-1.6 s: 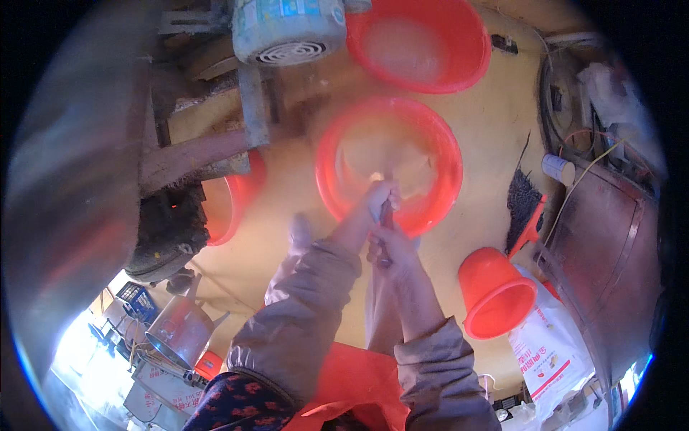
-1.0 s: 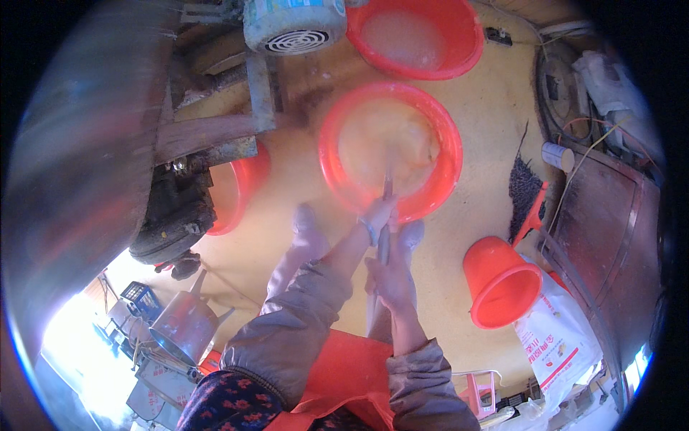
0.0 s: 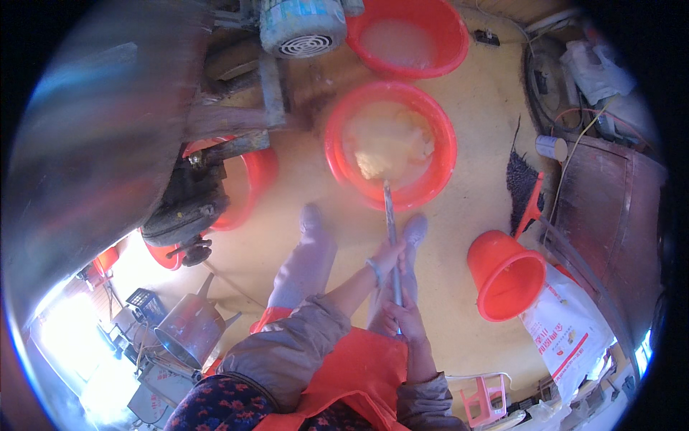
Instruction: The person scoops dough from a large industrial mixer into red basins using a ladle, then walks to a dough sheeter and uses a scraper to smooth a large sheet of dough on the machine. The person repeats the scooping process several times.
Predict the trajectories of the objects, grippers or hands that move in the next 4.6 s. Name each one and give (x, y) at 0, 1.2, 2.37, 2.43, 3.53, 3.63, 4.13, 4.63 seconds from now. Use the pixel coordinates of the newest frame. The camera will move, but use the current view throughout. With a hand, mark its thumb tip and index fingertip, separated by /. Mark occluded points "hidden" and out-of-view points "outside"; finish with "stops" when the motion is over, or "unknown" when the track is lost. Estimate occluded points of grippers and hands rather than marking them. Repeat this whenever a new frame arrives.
long-handled metal ladle: (390, 218) (382, 286) (365, 410) (365, 415) hidden hidden hidden hidden
smooth lump of yellow dough: (379, 147) (404, 158) (443, 156) (443, 158) hidden hidden (87, 62) hidden
left hand: (405, 240)/(400, 247) (390, 307)/(397, 310) (392, 392)/(397, 400) (392, 396)/(397, 403) unknown
right hand: (387, 305)/(390, 287) (357, 392)/(365, 365) outside outside unknown

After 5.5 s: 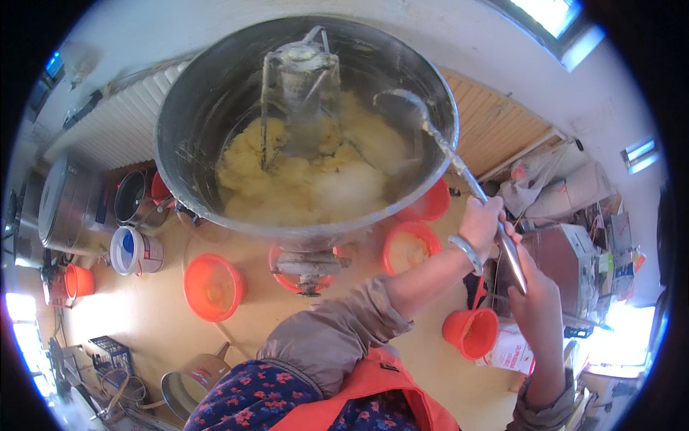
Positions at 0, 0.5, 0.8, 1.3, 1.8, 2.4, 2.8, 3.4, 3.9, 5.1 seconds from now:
long-handled metal ladle: (465, 175) (512, 218) (485, 269) (435, 263) (415, 249) (407, 257) (408, 260) (433, 265) (427, 264) (416, 266)
left hand: (499, 192)/(498, 207) (519, 237)/(518, 244) (489, 282)/(488, 287) (425, 275)/(425, 277) (414, 255)/(413, 255) (409, 266)/(410, 267) (405, 274)/(404, 280) (436, 275)/(437, 281) (426, 272)/(429, 279) (421, 270)/(425, 273)
right hand: (520, 290)/(523, 243) (509, 315)/(512, 285) (484, 331)/(489, 311) (435, 274)/(438, 269) (415, 251)/(420, 258) (415, 274)/(412, 269) (419, 286)/(424, 269) (444, 305)/(446, 288) (437, 290)/(440, 275) (443, 279)/(442, 278)

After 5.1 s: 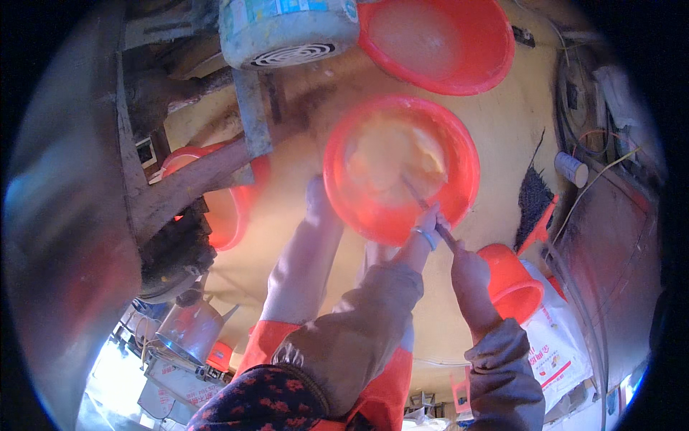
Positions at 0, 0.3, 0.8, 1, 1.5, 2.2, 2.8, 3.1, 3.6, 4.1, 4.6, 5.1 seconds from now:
long-handled metal ladle: (417, 196) (416, 210) (406, 224) (402, 228) (388, 240) (404, 267) (380, 266) (368, 293) (355, 359) hidden hidden hidden
rough lump of yellow dough: (380, 156) (384, 158) (386, 159) (386, 155) (384, 161) (411, 183) (404, 198) (398, 222) (378, 323) hidden hidden hidden
left hand: (432, 198)/(437, 208) (433, 213)/(437, 222) (425, 237)/(424, 243) (421, 244)/(420, 248) (405, 268)/(398, 263) (412, 305)/(408, 305) (384, 289)/(380, 279) (371, 301)/(364, 288) (371, 350)/(365, 344) unknown
right hand: (460, 255)/(461, 247) (457, 276)/(459, 265) (435, 305)/(440, 296) (427, 314)/(431, 305) (404, 333)/(407, 326) (388, 365)/(393, 359) (343, 343)/(348, 337) (322, 360)/(329, 351) (317, 412)/(322, 410) outside unknown

